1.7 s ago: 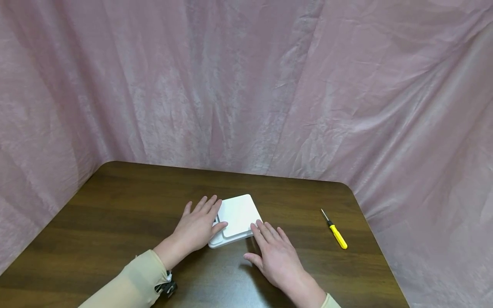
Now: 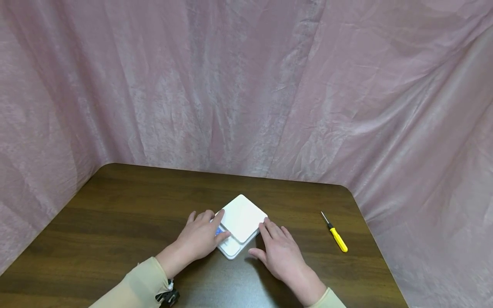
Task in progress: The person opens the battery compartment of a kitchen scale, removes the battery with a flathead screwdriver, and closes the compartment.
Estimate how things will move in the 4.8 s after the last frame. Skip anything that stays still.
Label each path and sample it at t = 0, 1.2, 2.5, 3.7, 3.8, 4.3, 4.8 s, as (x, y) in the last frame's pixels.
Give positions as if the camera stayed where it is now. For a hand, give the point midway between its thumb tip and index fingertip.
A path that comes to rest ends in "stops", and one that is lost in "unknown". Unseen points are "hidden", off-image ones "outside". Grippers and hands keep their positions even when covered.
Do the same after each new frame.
white digital kitchen scale: (237, 226) (241, 231) (240, 232) (242, 228) (242, 227) (243, 222) (246, 211)
left hand: (224, 221) (227, 236) (230, 221) (235, 213) (235, 212) (233, 206) (234, 200)
right hand: (253, 236) (254, 228) (253, 220) (256, 212) (257, 212) (261, 207) (264, 201)

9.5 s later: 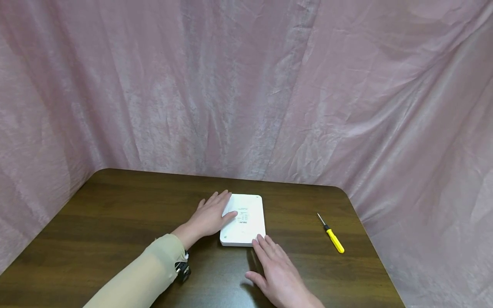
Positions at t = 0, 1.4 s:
left hand: (231, 202) (227, 211)

